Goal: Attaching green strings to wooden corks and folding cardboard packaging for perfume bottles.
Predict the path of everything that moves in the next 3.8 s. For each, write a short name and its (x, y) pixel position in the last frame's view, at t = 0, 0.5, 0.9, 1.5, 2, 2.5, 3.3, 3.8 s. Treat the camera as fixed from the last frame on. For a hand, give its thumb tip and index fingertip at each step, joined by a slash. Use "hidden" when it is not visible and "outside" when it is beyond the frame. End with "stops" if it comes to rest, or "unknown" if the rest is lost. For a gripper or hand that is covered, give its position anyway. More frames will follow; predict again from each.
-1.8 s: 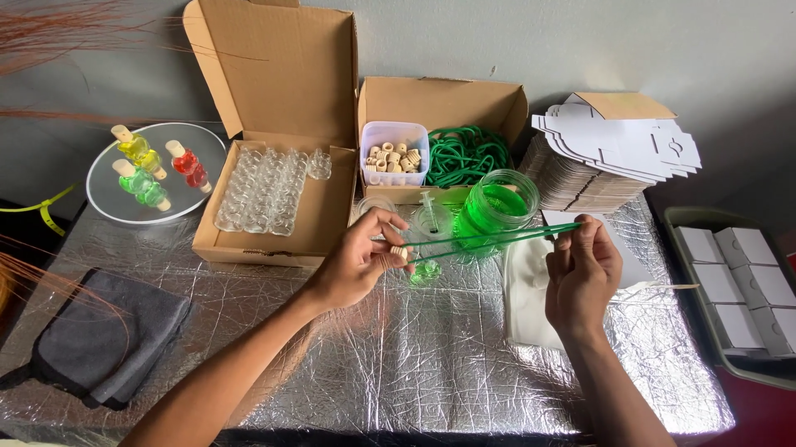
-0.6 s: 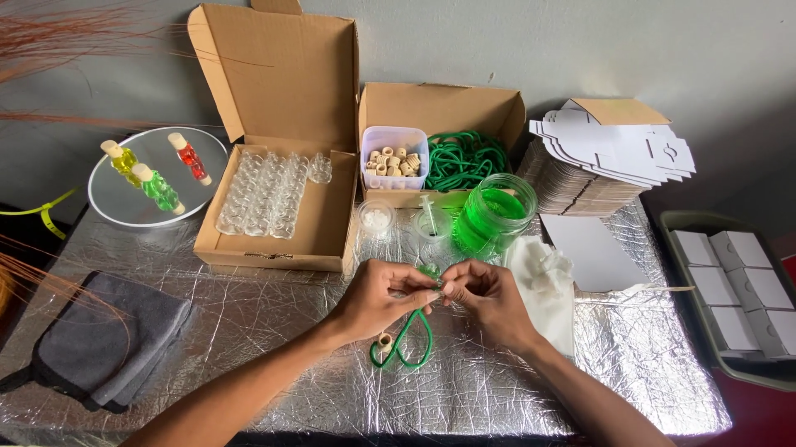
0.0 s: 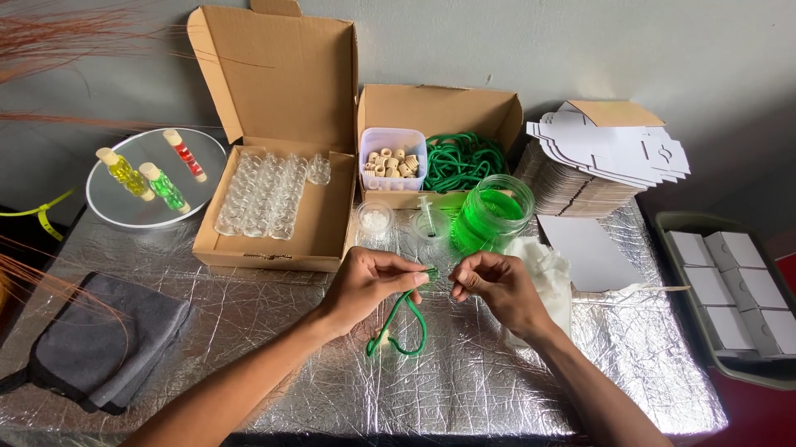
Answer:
left hand: (422, 281)/(428, 270) (418, 283)/(424, 272) (428, 299)/(434, 286) (426, 294)/(433, 282) (425, 299)/(431, 290) (422, 298)/(428, 292) (424, 291)/(429, 282) (427, 292)/(432, 289)
right hand: (457, 271)/(457, 277) (454, 282)/(440, 272) (445, 294)/(435, 282) (443, 291)/(437, 282) (441, 292)/(440, 285) (440, 294)/(437, 293) (436, 294)/(431, 286) (435, 294)/(434, 287)

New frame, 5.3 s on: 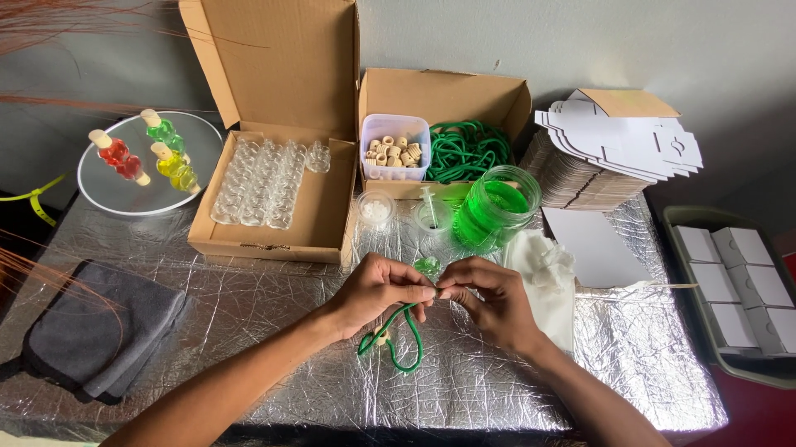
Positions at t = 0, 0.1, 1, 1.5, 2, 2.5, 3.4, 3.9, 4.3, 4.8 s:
left hand: (432, 297)/(437, 293) (433, 299)/(439, 296) (426, 304)/(434, 303) (424, 299)/(432, 294) (420, 305)/(425, 305) (420, 309)/(424, 309) (424, 306)/(416, 271) (426, 310)/(419, 276) (432, 300)/(424, 262) (431, 302)/(432, 283)
right hand: (439, 292)/(438, 289) (440, 294)/(440, 288) (440, 296)/(439, 294) (442, 291)/(435, 280) (437, 300)/(428, 296) (437, 304)/(428, 300) (425, 307)/(419, 297) (427, 309)/(419, 298) (428, 299)/(432, 288) (444, 292)/(442, 286)

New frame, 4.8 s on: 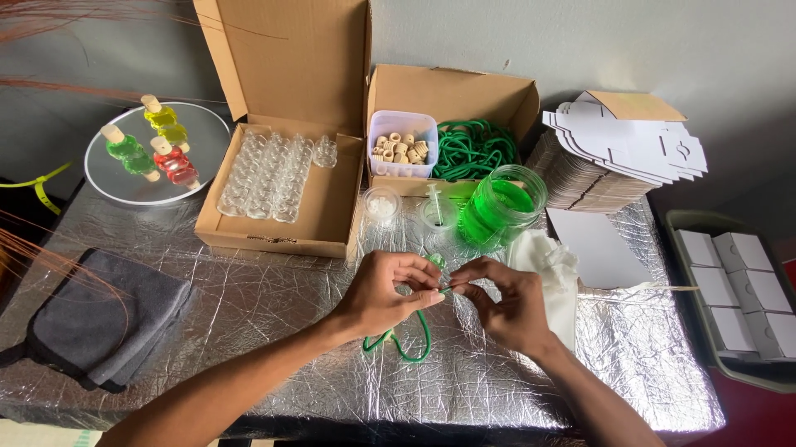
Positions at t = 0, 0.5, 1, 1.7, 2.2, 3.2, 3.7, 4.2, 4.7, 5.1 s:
green string: (408, 335) (426, 282) (412, 307) (480, 262) (453, 288) (460, 296) (451, 281) (449, 288) (440, 287) (472, 289)
wooden cork cap: (387, 334) (386, 321) (397, 305) (413, 281) (419, 282) (428, 283) (430, 277) (427, 275) (423, 265) (425, 269)
left hand: (439, 297)/(440, 279) (428, 283)/(421, 249) (429, 284)/(430, 247) (432, 291)/(430, 262) (439, 281)/(440, 260) (442, 297)/(433, 277) (440, 288)/(426, 275) (439, 283)/(428, 274) (432, 275)/(417, 267) (437, 277)/(427, 267)
right hand: (452, 288)/(451, 282) (512, 258)/(494, 226) (446, 289)/(441, 285) (544, 241)/(544, 244) (467, 306)/(459, 268) (448, 299)/(446, 300) (455, 285)/(452, 286) (450, 299)/(450, 301) (447, 313)/(449, 310) (448, 290)/(447, 281)

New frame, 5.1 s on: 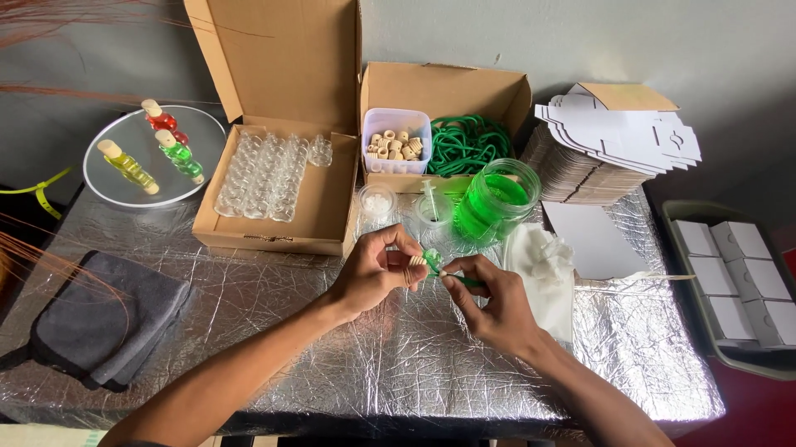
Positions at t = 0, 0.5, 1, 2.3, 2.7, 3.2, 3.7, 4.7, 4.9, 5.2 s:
green string: (463, 281) (465, 288) (463, 285) (486, 289) (483, 280) (470, 271) hidden hidden (475, 268) (470, 280)
wooden cork cap: (417, 262) (425, 275) (436, 279) (447, 263) (448, 260) (449, 263) hidden hidden (456, 260) (449, 271)
small green perfume bottle: (432, 258) (432, 258) (432, 258) (423, 263) (424, 257) (427, 259) (427, 264) (438, 265) (438, 262) (427, 274)
left hand: (428, 270)/(418, 261) (435, 290)/(426, 273) (439, 291)/(436, 270) (422, 262)/(426, 249) (424, 263)/(423, 248) (428, 265)/(426, 250) (429, 268)/(429, 255) (433, 276)/(434, 261) (431, 265)/(439, 259) (432, 271)/(440, 280)
right hand: (440, 282)/(438, 273) (438, 287)/(438, 281) (430, 294)/(430, 265) (445, 272)/(437, 259) (444, 268)/(441, 257) (447, 268)/(444, 272) (446, 267)/(448, 284) (457, 263)/(457, 275) (454, 265)/(451, 266) (448, 283)/(446, 271)

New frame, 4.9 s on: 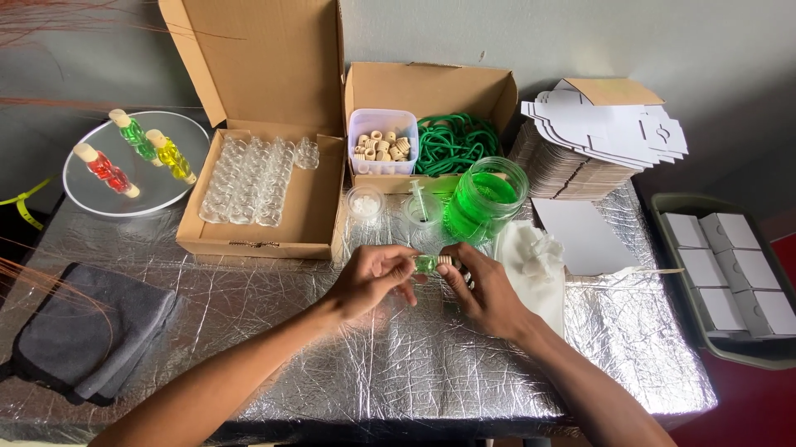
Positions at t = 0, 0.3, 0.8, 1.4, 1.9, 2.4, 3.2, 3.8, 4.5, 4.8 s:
green string: (463, 269) (458, 281) (461, 288) (463, 305) (432, 256) (452, 244) (396, 238) (394, 251) (415, 248) (420, 238)
wooden cork cap: (444, 262) (437, 273) (448, 286) (445, 273) (400, 263) (406, 268) (388, 266) (409, 289) (444, 258) (446, 249)
small green perfume bottle: (425, 264) (415, 277) (423, 288) (418, 275) (394, 266) (396, 269) (383, 277) (412, 301) (434, 273) (439, 263)
left hand: (419, 268)/(428, 261) (420, 273)/(429, 282) (429, 300)/(433, 299) (436, 294)/(429, 276) (423, 276)/(416, 250) (412, 283)/(422, 246) (394, 241)/(401, 247) (388, 240)/(395, 249) (391, 251)/(372, 263) (410, 263)/(402, 260)
right hand: (442, 267)/(439, 267) (437, 285)/(434, 273) (435, 285)/(445, 294) (430, 276)/(436, 282) (434, 261)/(432, 251) (480, 236)/(478, 226) (426, 283)/(429, 240) (411, 315)/(414, 311) (426, 283)/(422, 273) (429, 278)/(432, 265)

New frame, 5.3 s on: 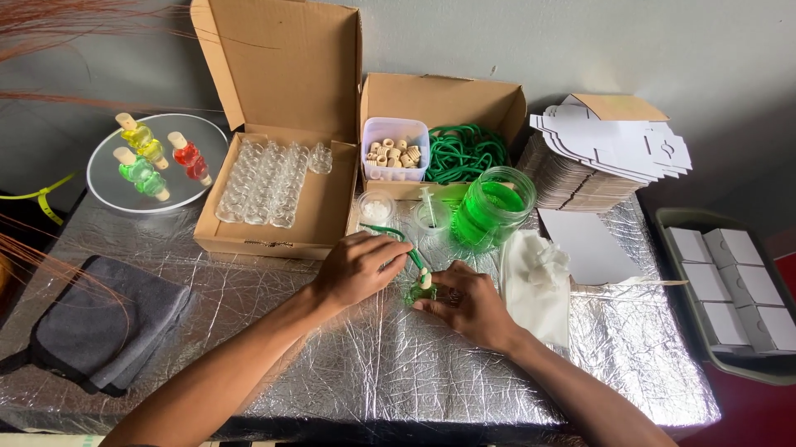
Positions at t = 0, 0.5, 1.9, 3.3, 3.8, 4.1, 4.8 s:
wooden cork cap: (424, 279) (419, 257) (408, 244) stops
small green perfume bottle: (420, 294) (413, 268) (410, 264) (403, 256) stops
left hand: (403, 256)/(409, 254) (406, 249)/(418, 240) (410, 247)/(408, 257) (443, 354)/(410, 355) (442, 340)/(421, 338) (445, 339)/(420, 337) (454, 336)/(425, 334)
right hand: (415, 307)/(418, 285) (416, 275)/(420, 261) (418, 272)/(414, 260) (444, 266)/(437, 260) (538, 234)/(534, 219) (673, 163)/(680, 143) (664, 163)/(688, 153)

